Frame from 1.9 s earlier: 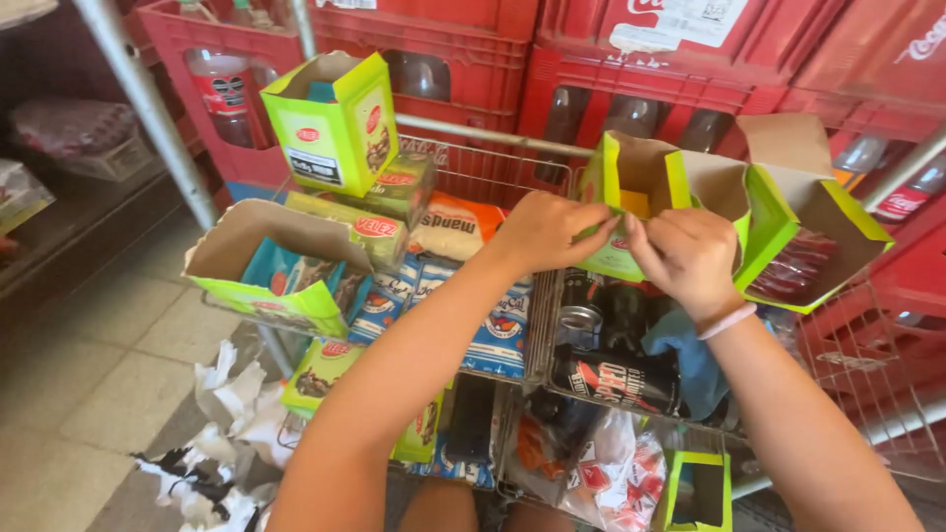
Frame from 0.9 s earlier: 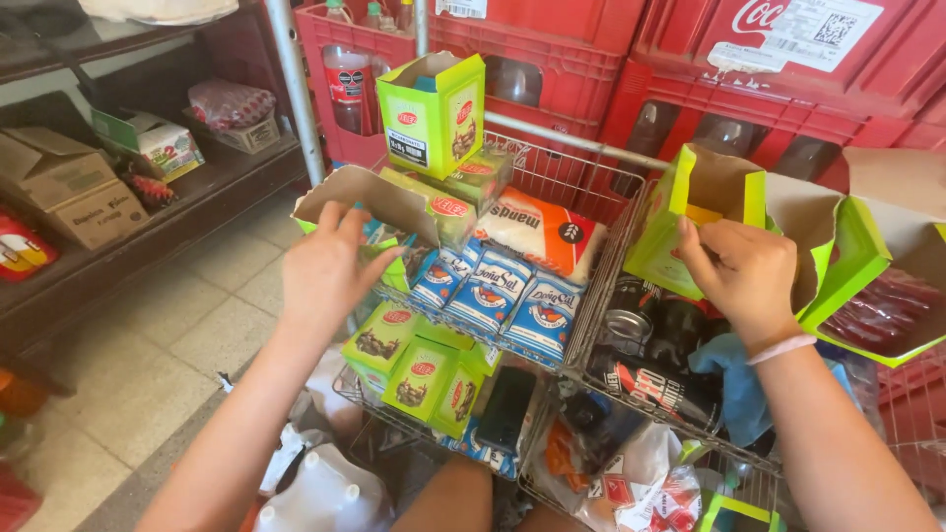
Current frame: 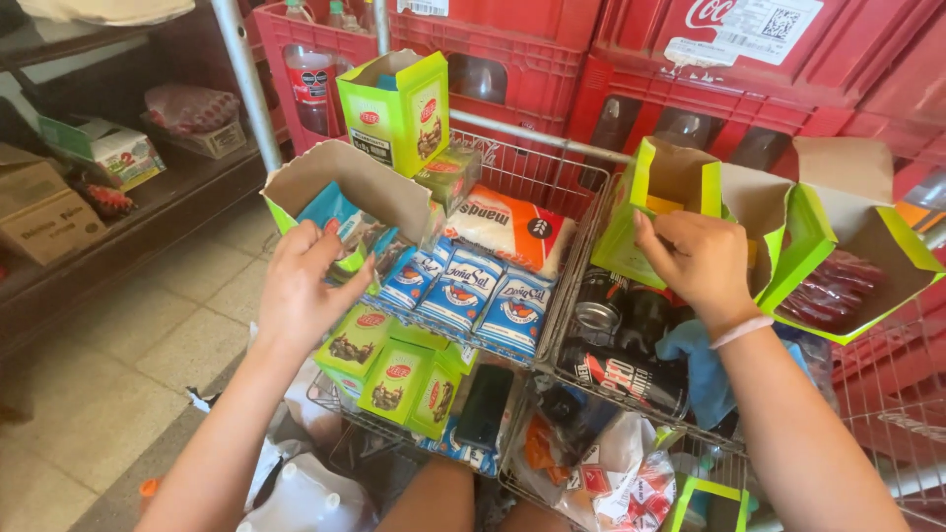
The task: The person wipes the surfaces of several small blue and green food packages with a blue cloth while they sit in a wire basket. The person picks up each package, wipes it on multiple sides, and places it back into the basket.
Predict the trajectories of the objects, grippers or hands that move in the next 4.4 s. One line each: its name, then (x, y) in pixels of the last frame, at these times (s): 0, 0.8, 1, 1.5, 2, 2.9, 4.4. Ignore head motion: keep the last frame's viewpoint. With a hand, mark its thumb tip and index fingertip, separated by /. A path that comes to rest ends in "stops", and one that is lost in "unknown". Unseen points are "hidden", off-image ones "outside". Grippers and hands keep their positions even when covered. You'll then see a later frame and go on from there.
open green cardboard box of blue sachets with torn rim: (346, 211) (525, 253) (536, 274) (516, 267) (506, 268) (502, 264) (647, 297)
blue cleaning cloth: (701, 369) (701, 369) (701, 369) (701, 369) (701, 369) (677, 351) hidden
left hand: (371, 260)/(340, 263) (490, 257)/(480, 246) (502, 284)/(504, 270) (486, 279)/(498, 223) (478, 281)/(467, 262) (468, 277)/(460, 258) (607, 326)/(584, 304)
right hand: (638, 217)/(670, 257) (639, 216)/(667, 256) (638, 214)/(665, 256) (643, 213)/(667, 251) (673, 202)/(693, 244) (687, 370)/(682, 325) (666, 394)/(724, 313)

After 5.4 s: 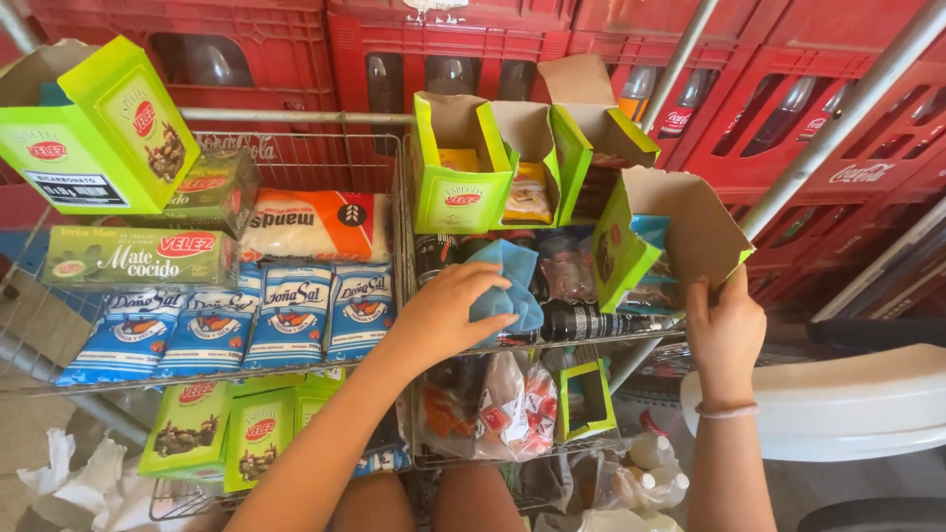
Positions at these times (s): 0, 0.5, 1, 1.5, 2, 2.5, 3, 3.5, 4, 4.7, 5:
blue cleaning cloth: (507, 284) (506, 285) (506, 301) (495, 305) (490, 280) (339, 227) (348, 292) stops
left hand: (508, 320)/(511, 285) (516, 332)/(510, 298) (492, 321)/(490, 304) (491, 323)/(482, 284) (481, 293)/(482, 263) (327, 217)/(312, 185) (359, 272)/(351, 249) (391, 172)/(384, 165) (420, 139)/(414, 145) (444, 210)/(412, 190) (443, 205)/(412, 195)
right hand: (701, 283)/(716, 283) (701, 277)/(748, 271) (501, 259)/(511, 247) (499, 277)/(496, 272) (517, 263)/(507, 249) (499, 280)/(497, 268) (498, 283)/(497, 273) (497, 278)/(496, 270) (490, 276)/(489, 269) stops

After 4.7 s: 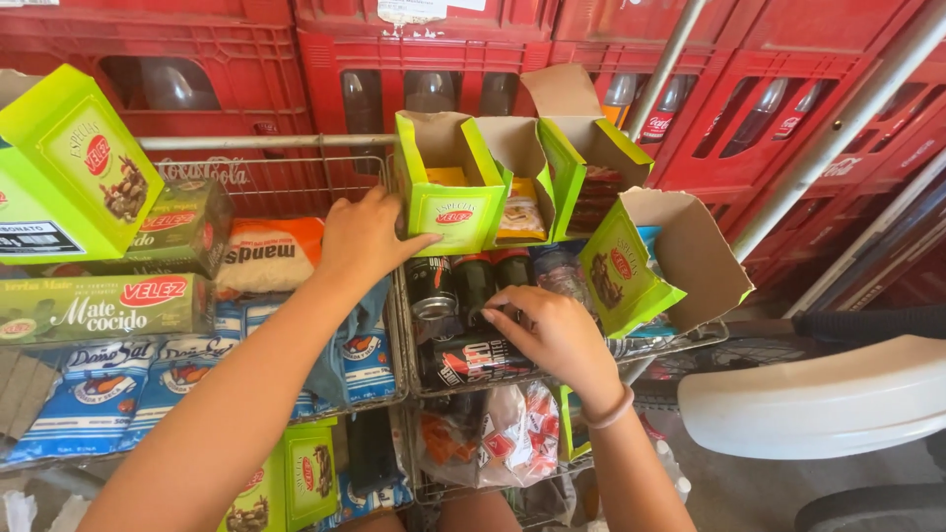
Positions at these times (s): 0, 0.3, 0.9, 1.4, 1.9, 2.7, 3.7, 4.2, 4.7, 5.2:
blue cleaning cloth: (343, 347) (343, 347) (343, 347) (343, 347) (343, 347) (343, 347) (343, 347) (343, 347) (307, 367) (521, 270)
small blue Velez bicarbonate sachet: (649, 247) (649, 247) (649, 247) (649, 247) (649, 247) (668, 257) (516, 248) (342, 154) (337, 158) (394, 192)
left hand: (435, 241)/(398, 220) (433, 235)/(399, 225) (434, 245)/(398, 233) (434, 249)/(399, 231) (431, 252)/(394, 233) (429, 249)/(396, 231) (450, 223)/(458, 225) (282, 132)/(350, 151) (269, 133)/(332, 153) (337, 146)/(409, 177)
right hand: (489, 315)/(487, 306) (489, 314)/(487, 304) (494, 312)/(492, 306) (622, 282)/(612, 283) (660, 262)/(660, 231) (669, 261)/(697, 234) (553, 211)/(575, 174) (352, 319)/(348, 296) (319, 338)/(295, 350) (544, 261)/(528, 239)

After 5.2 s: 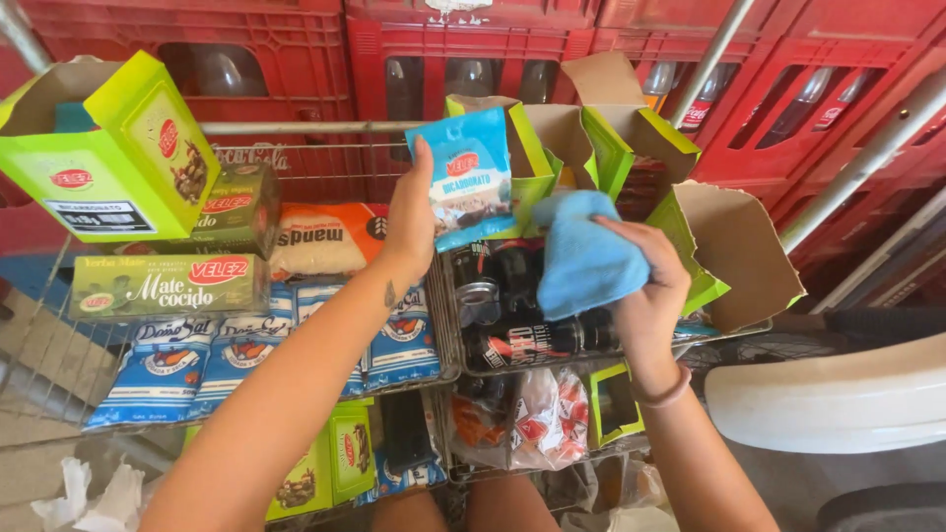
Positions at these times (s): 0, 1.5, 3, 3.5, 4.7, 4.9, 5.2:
blue cleaning cloth: (587, 254) (537, 287) (541, 268) (596, 245) (509, 298) (511, 271) (563, 237)
small blue Velez bicarbonate sachet: (466, 177) (524, 224) (519, 224) (519, 251) (519, 238) (519, 228) (507, 243)
left hand: (429, 131)/(481, 163) (492, 187)/(504, 201) (486, 197)/(514, 225) (498, 199)/(528, 224) (494, 190)/(525, 219) (489, 194)/(525, 223) (484, 190)/(520, 217)
right hand: (610, 246)/(597, 224) (539, 306)/(528, 268) (524, 289)/(505, 263) (596, 256)/(595, 222) (511, 310)/(494, 295) (514, 276)/(490, 255) (564, 224)/(560, 190)

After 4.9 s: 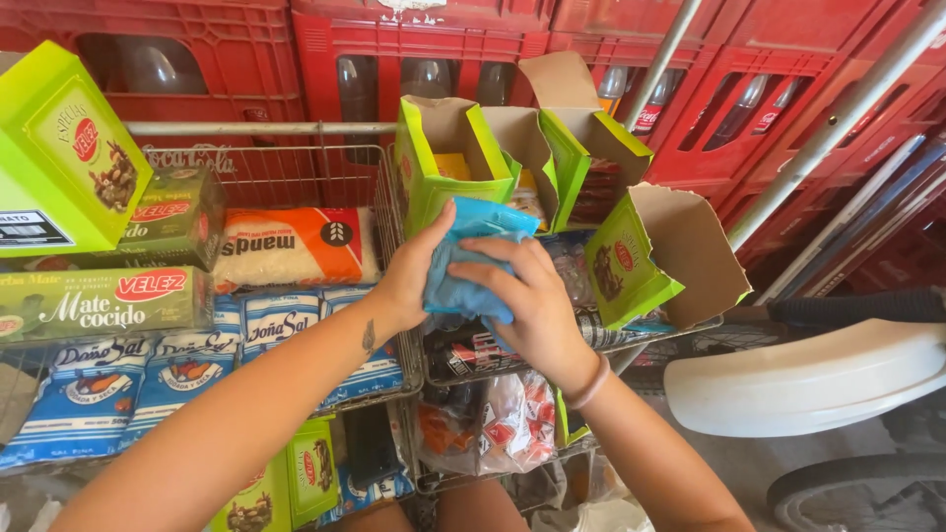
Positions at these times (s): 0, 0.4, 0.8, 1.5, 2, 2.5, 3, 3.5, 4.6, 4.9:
blue cleaning cloth: (473, 281) (526, 245) (546, 277) (544, 288) (510, 324) (522, 315) (524, 299) (546, 290) (489, 313) (535, 271)
small blue Velez bicarbonate sachet: (480, 236) (468, 252) (464, 234) (505, 192) (524, 243) (505, 236) (498, 236) (494, 237) (496, 237) (494, 257)
left hand: (448, 201)/(487, 230) (443, 197)/(482, 224) (422, 181)/(460, 201) (493, 228)/(481, 208) (510, 253)/(520, 249) (494, 229)/(508, 228) (476, 209)/(480, 217) (470, 217)/(472, 213) (474, 206)/(470, 199) (461, 227)/(475, 219)
right hand: (476, 286)/(450, 267) (525, 232)/(521, 198) (553, 259)/(548, 230) (518, 267)/(529, 254) (494, 322)/(499, 305) (505, 312)/(507, 288) (509, 294)/(515, 271) (536, 279)/(546, 258) (488, 323)/(465, 309) (539, 269)/(528, 234)

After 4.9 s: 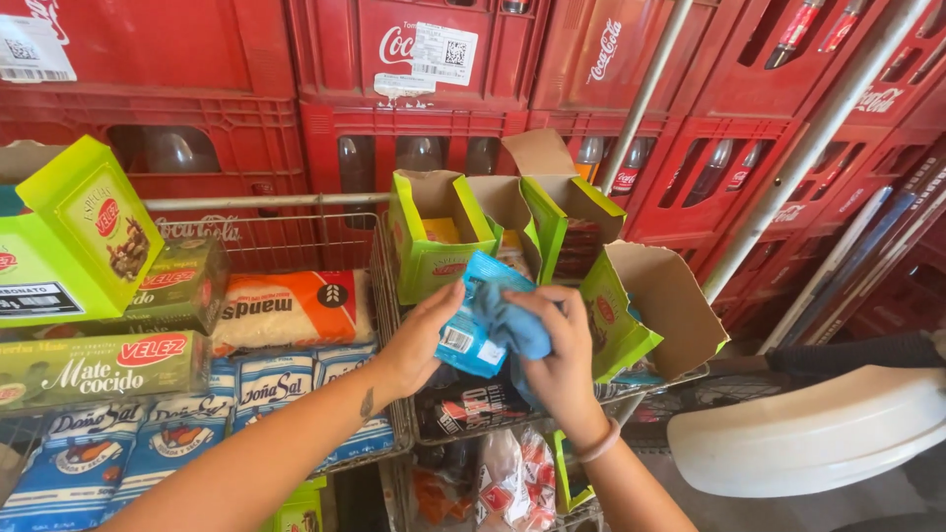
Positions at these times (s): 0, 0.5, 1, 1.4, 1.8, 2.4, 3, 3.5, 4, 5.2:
blue cleaning cloth: (516, 328) (487, 359) (529, 328) (561, 319) (493, 354) (535, 333) (483, 378) (518, 340) (505, 357) (507, 366)
small blue Velez bicarbonate sachet: (479, 316) (499, 298) (486, 336) (488, 323) (495, 297) (476, 309) (485, 303) (482, 307) (476, 291) (448, 265)
left hand: (447, 288)/(460, 280) (466, 292)/(488, 280) (472, 297)/(493, 302) (473, 289)/(482, 278) (466, 288)/(479, 280) (458, 285)/(469, 272) (459, 285)/(466, 281) (473, 281)/(488, 268) (445, 267)/(478, 265) (402, 247)/(434, 235)
right hand: (520, 326)/(506, 294) (474, 379)/(467, 346) (527, 322)/(533, 291) (567, 303)/(582, 288) (489, 357)/(477, 326) (532, 319)/(548, 296) (461, 394)/(457, 371) (496, 349)/(505, 323) (489, 372)/(481, 354) (476, 376)/(483, 325)

